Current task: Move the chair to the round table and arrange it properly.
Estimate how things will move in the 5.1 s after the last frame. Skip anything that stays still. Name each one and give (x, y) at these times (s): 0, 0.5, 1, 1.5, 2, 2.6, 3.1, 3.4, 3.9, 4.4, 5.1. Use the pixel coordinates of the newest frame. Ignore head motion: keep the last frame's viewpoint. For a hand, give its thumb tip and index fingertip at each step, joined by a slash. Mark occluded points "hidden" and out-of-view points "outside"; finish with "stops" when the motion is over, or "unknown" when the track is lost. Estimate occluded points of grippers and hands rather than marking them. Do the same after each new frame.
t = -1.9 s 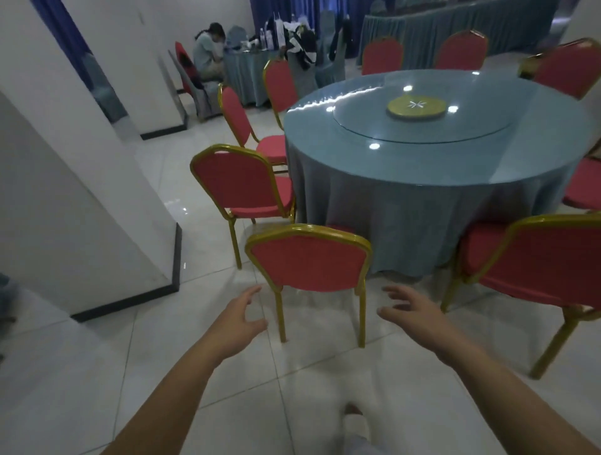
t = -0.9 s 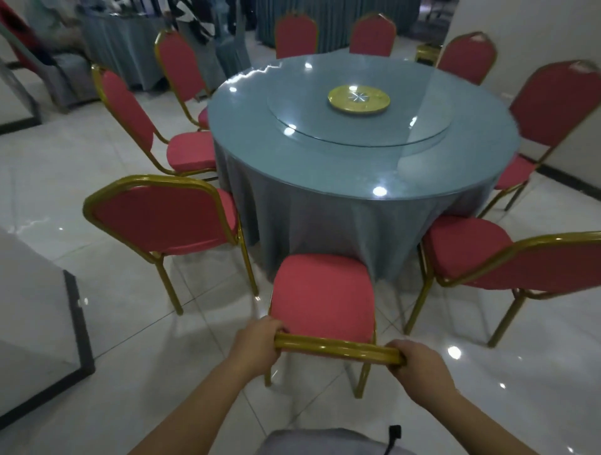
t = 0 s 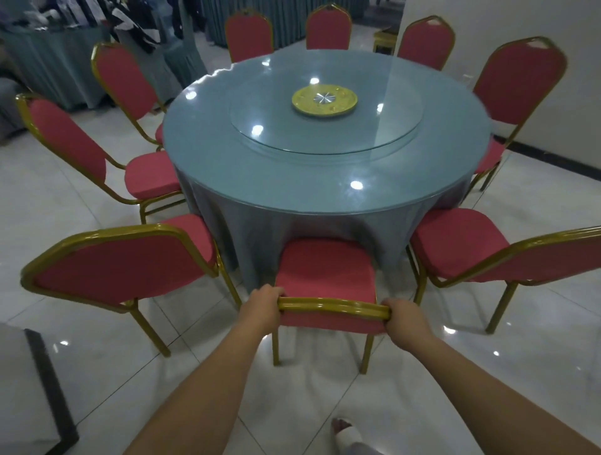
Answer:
red chair with gold frame: (498, 251) (498, 251) (498, 251) (498, 251) (527, 249) (518, 244) (551, 270) (555, 269) (505, 232) (497, 222) (520, 201)
left hand: (279, 310)/(288, 308) (294, 327)/(278, 281) (409, 389)/(413, 346) (580, 354)/(563, 311) (594, 275)/(555, 233) (579, 249)/(575, 242) outside outside outside outside/(596, 209) outside
right hand: (392, 318)/(382, 320) (375, 337)/(386, 289) (508, 418)/(520, 375) outside outside outside outside outside outside outside/(586, 178) outside

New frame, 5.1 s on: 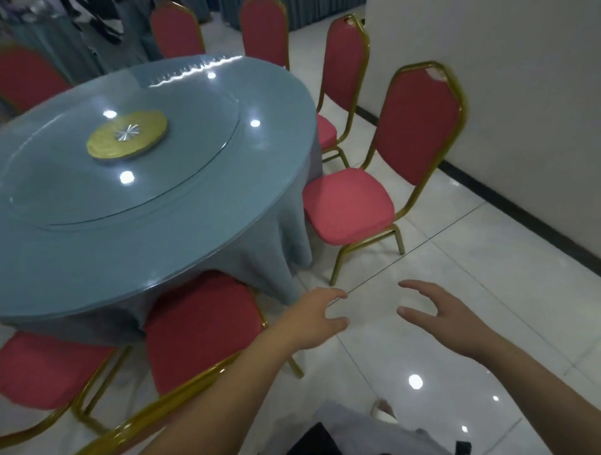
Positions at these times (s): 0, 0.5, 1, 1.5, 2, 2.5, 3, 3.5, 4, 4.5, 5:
red chair with gold frame: (385, 164) (385, 164) (386, 151) (386, 157) (382, 179) (349, 189) (336, 198) (337, 196) (352, 146) stops
left hand: (349, 316)/(348, 291) (415, 216)/(401, 197) (470, 104)/(431, 99) (466, 108)/(429, 93) (458, 150)/(440, 125) (405, 176)/(410, 166) (378, 195)/(382, 184) (387, 182)/(362, 181) (411, 95)/(383, 90) (403, 53)/(380, 50) (374, 30)/(354, 31)
right hand: (398, 309)/(397, 283) (477, 207)/(478, 186) (507, 106)/(504, 95) (464, 74)/(454, 58) (438, 119)/(423, 116) (402, 128)/(404, 125) (391, 134)/(392, 140) (398, 139)/(383, 141) (428, 73)/(409, 66) (423, 33)/(410, 22) (378, 18)/(366, 4)

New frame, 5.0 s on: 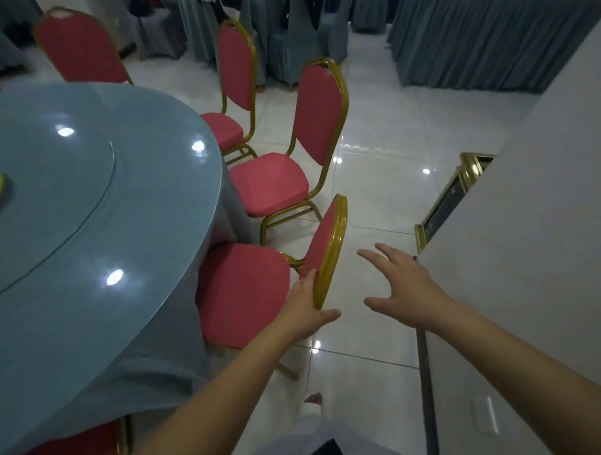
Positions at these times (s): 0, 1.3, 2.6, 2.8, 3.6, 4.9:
red chair with gold frame: (277, 281) (287, 324) (236, 338) (222, 340) (217, 348) (211, 298)
left hand: (342, 309)/(320, 266) (329, 375)/(319, 337) (274, 433)/(273, 393) (254, 435)/(253, 399) (235, 447)/(241, 413) (343, 148)/(331, 138)
right hand: (359, 298)/(360, 245) (368, 276)/(348, 281) (328, 289)/(326, 301) (310, 292)/(310, 303) (296, 303)/(297, 316) (375, 129)/(366, 118)

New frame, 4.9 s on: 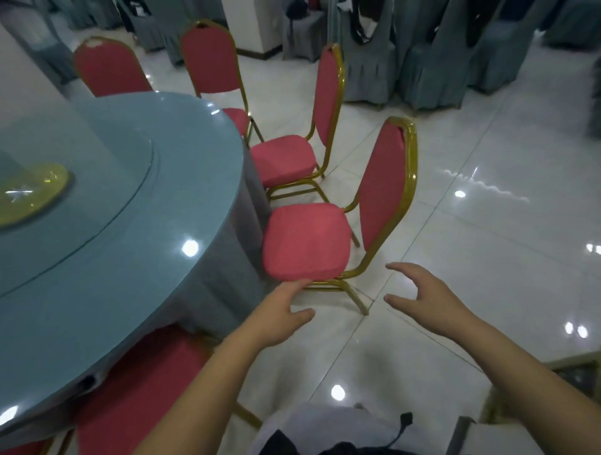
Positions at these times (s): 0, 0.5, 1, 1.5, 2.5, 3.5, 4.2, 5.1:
red chair with gold frame: (343, 216) (349, 203) (345, 212) (344, 233) (274, 261) (282, 241) (290, 221) (290, 221)
left hand: (315, 308)/(313, 278) (413, 194)/(389, 172) (418, 189)/(393, 163) (399, 245)/(402, 240) (308, 271)/(310, 261) (319, 228)/(286, 217) (370, 108)/(347, 105) (346, 74)/(342, 60)
right hand: (383, 296)/(385, 264) (448, 186)/(450, 160) (441, 155)/(429, 135) (423, 184)/(395, 161) (329, 197)/(327, 197) (338, 186)/(309, 174) (391, 89)/(378, 73) (341, 59)/(327, 44)

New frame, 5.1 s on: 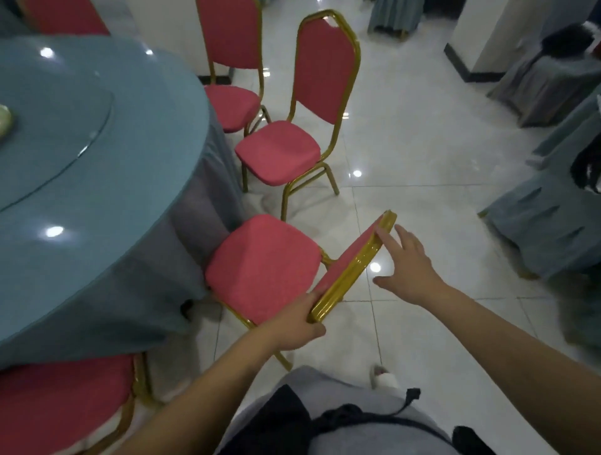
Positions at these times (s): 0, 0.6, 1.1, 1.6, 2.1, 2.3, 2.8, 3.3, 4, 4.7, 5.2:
red chair with gold frame: (296, 272) (284, 273) (265, 319) (224, 293) (218, 276) (220, 280) (221, 273) (228, 270) stops
left hand: (325, 328)/(339, 301) (318, 336)/(323, 326) (313, 416)/(321, 378) (203, 369)/(216, 359) (205, 335)/(218, 317) (208, 338)/(218, 329) (211, 322)/(219, 308) (268, 241)/(251, 220) (373, 114)/(356, 97) (365, 43)/(335, 38) (366, 55)/(341, 42)
right hand: (372, 279)/(378, 227) (378, 250)/(380, 244) (348, 276)/(350, 276) (284, 250)/(283, 255) (274, 234)/(272, 234) (276, 236)/(275, 238) (277, 223)/(276, 228) (307, 209)/(292, 183) (403, 95)/(397, 78) (392, 29)/(386, 15) (354, 28)/(334, 5)

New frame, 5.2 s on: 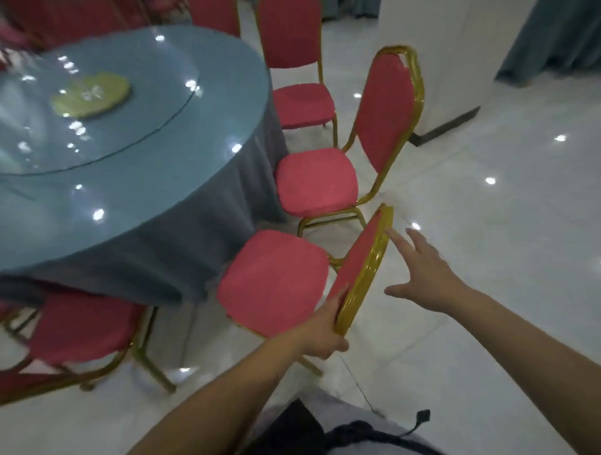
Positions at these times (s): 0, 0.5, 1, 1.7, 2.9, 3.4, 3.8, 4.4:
red chair with gold frame: (310, 277) (242, 294) (223, 262) (229, 256) (263, 203) stops
red chair with gold frame: (355, 145) (355, 145) (355, 145) (355, 145) (355, 145) (358, 135) (357, 135) (344, 140)
left hand: (350, 348)/(349, 283) (193, 373)/(195, 350) (185, 307)/(184, 307) (195, 293)/(193, 285) (439, 118)/(411, 103) (425, 77)/(402, 59) (425, 74)/(404, 58) (402, 104)/(391, 93)
right hand: (381, 290)/(388, 226) (272, 306)/(271, 292) (259, 247)/(255, 240) (260, 254)/(260, 216) (473, 107)/(471, 82) (446, 58)/(437, 35) (406, 64)/(388, 59) (393, 67)/(391, 62)

